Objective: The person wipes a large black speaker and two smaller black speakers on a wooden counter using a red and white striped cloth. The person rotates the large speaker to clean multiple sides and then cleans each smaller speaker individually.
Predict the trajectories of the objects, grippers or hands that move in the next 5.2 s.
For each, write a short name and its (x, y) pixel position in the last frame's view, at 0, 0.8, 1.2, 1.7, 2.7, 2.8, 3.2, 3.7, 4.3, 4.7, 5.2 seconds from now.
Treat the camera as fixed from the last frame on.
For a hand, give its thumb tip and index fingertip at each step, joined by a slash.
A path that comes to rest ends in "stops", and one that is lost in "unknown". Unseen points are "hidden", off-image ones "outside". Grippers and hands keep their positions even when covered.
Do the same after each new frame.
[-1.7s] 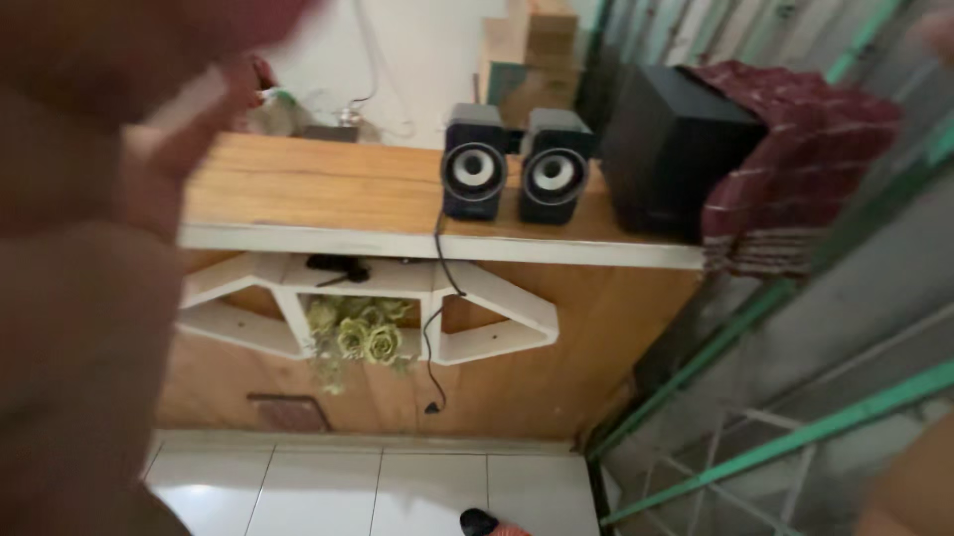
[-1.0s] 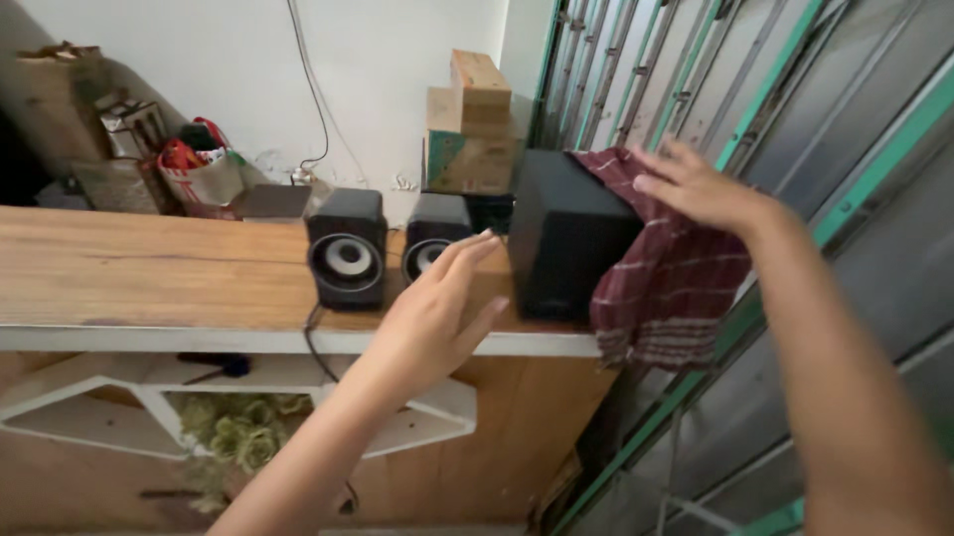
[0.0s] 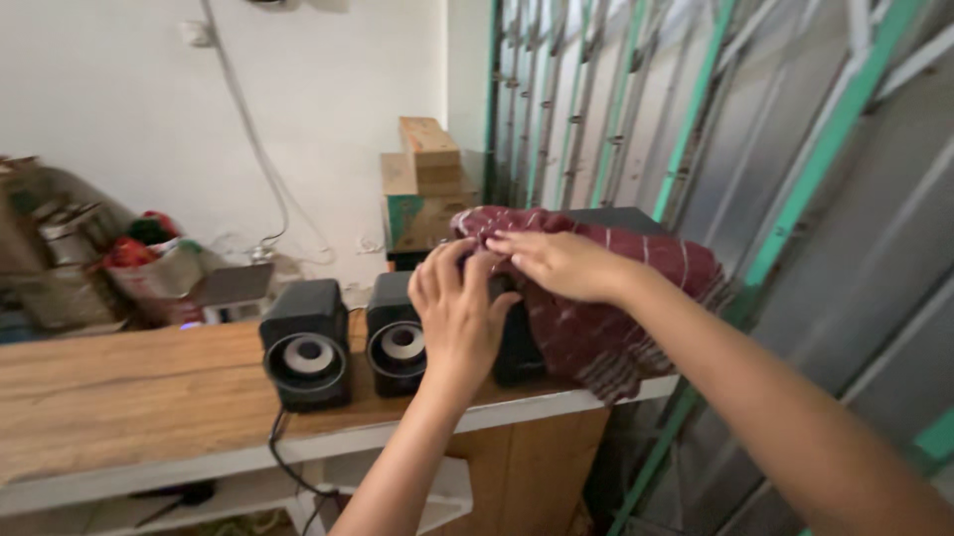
red and white striped cloth: (604, 305) (614, 290) (593, 299) (636, 301) (603, 307) (625, 314) (646, 299) (588, 289) (648, 333) (664, 468) (718, 413)
left hand: (515, 298)/(493, 256) (509, 304)/(446, 215) (488, 300)/(449, 205) (509, 306)/(460, 217) (504, 301)/(461, 208) (521, 300)/(467, 205) (519, 294)/(478, 201) (490, 296)/(467, 205) (559, 301)/(569, 262) (723, 382)/(738, 370) (569, 203)/(530, 179)
right hand: (520, 261)/(494, 244) (541, 219)/(539, 207) (503, 265)/(484, 240) (621, 232)/(629, 225) (550, 306)/(551, 252) (592, 296)/(598, 244) (603, 210)/(618, 195) (496, 246)/(473, 221) (721, 288)/(679, 281) (749, 424)/(712, 379) (814, 372)/(756, 342)

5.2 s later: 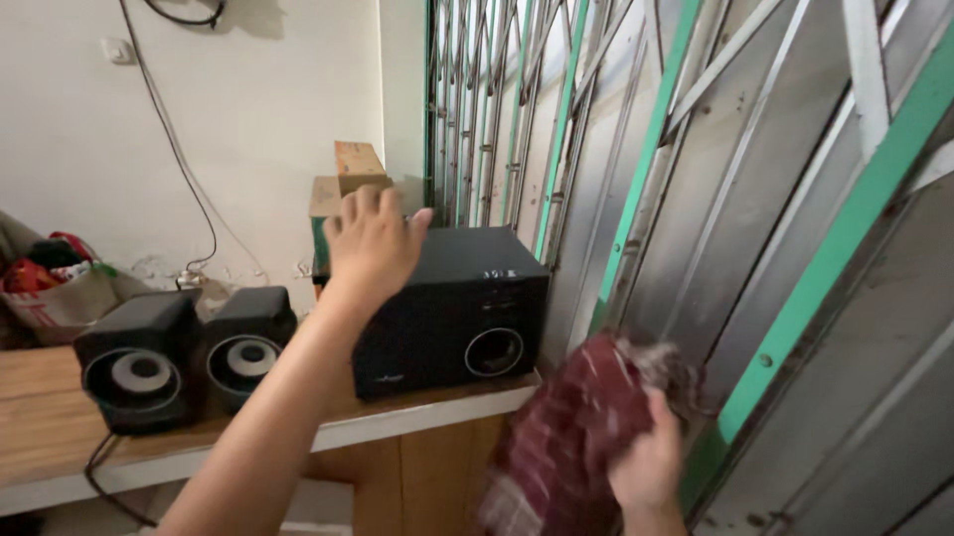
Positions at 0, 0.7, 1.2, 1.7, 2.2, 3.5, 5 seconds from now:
red and white striped cloth: (578, 432) (524, 414) (547, 331) (543, 386) (545, 335) (548, 412) (539, 307)
left hand: (431, 219)/(399, 195) (429, 246)/(393, 215) (436, 247)/(404, 216) (430, 242)/(399, 212) (439, 243)/(408, 210) stops
right hand: (659, 390)/(615, 360) (544, 291)/(525, 292) (538, 230)/(522, 227) (548, 302)/(530, 310) (533, 247)/(521, 244) (550, 318)/(532, 322) (517, 221)/(494, 207)

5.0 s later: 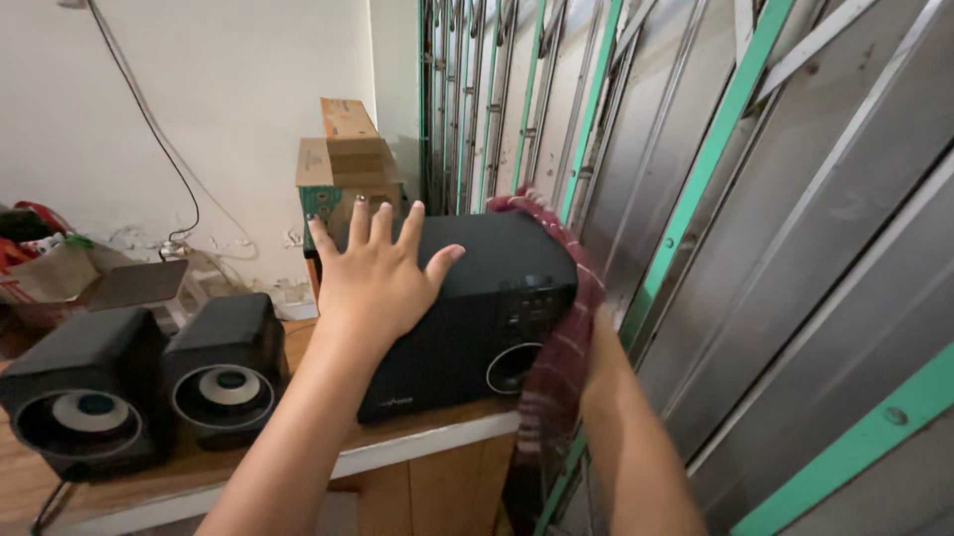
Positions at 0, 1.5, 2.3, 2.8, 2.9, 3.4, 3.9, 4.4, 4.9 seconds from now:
red and white striped cloth: (569, 328) (566, 393) (577, 419) (576, 415) (571, 430) (538, 372) (540, 368) (541, 367) (536, 386)
right hand: (545, 226)/(513, 205) (572, 364)/(571, 343) (557, 422)/(575, 406) (552, 422)/(555, 400) (554, 439)/(555, 415) (498, 358)/(501, 330) (508, 374)/(513, 343) (506, 390)/(512, 356) (502, 396)/(519, 362)

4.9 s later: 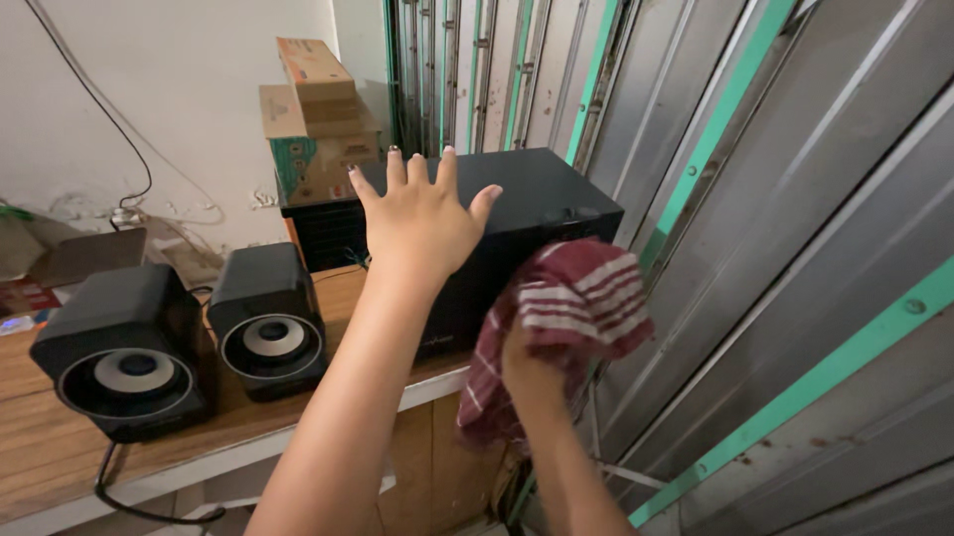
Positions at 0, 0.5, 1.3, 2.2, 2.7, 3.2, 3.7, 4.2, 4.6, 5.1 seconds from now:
red and white striped cloth: (555, 320) (561, 320) (576, 322) (581, 328) (559, 329) (558, 316) (542, 353) (540, 346) (543, 349) (568, 345)
right hand: (522, 333)/(537, 299) (581, 309)/(597, 299) (570, 309)/(576, 289) (580, 322)/(587, 295) (539, 303)/(544, 282) (536, 303)/(543, 276) (557, 314)/(556, 297) (525, 338)/(527, 308) (525, 346)/(532, 316) (548, 339)/(551, 321)

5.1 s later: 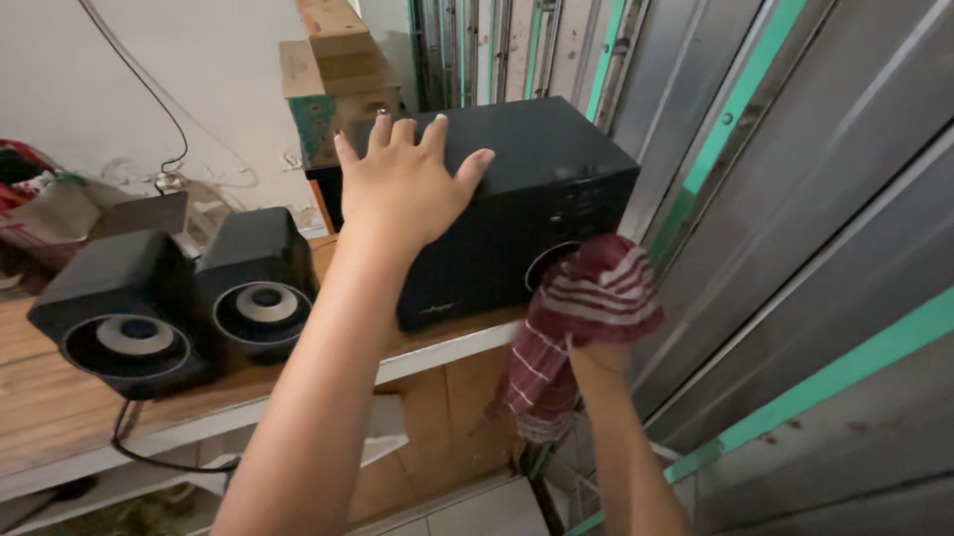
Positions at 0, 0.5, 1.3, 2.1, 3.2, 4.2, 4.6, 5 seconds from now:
red and white striped cloth: (578, 316) (520, 366) (591, 328) (555, 304) (580, 338) (561, 313) (554, 314) (552, 309)
left hand: (482, 154)/(433, 113) (483, 163)/(434, 121) (549, 241)/(497, 144) outside/(659, 500) (467, 129)/(417, 70) (465, 138)/(416, 86) (468, 127)/(423, 76) (466, 130)/(422, 81)
right hand: (557, 309)/(561, 290) (521, 355)/(523, 337) (567, 318)/(575, 299) (523, 329)/(536, 304) (566, 316)/(598, 289) (561, 327)/(552, 292) (558, 313)/(544, 302) (553, 303)/(569, 295)

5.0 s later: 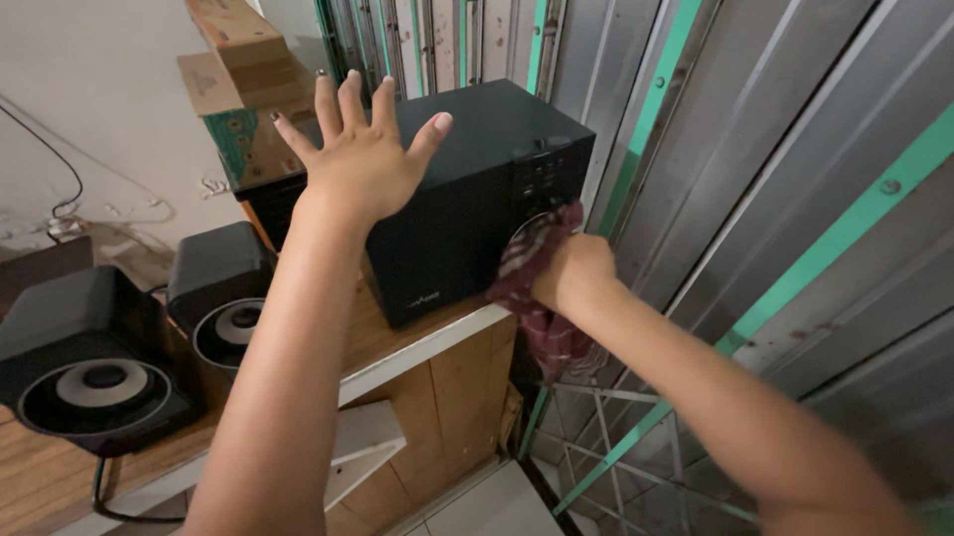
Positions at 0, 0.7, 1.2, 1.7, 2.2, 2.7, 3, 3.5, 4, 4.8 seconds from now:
red and white striped cloth: (537, 283) (531, 284) (556, 301) (609, 217) (588, 211) (599, 231) (535, 108) (586, 192) (571, 290) (573, 279)
left hand: (441, 124)/(384, 82) (435, 120)/(377, 81) (434, 126)/(375, 85) (432, 133)/(376, 96) (424, 153)/(364, 104) (403, 148)/(338, 97) (415, 147)/(346, 92) (425, 132)/(355, 89) (435, 128)/(363, 83) (438, 133)/(373, 85)
right hand: (537, 277)/(549, 267) (531, 270)/(535, 261) (565, 301)/(562, 266) (569, 219)/(568, 217) (578, 159)/(593, 177) (616, 205)/(576, 197) (558, 110)/(501, 137) (626, 131)/(564, 124) (590, 166)/(537, 167) (560, 290)/(566, 269)

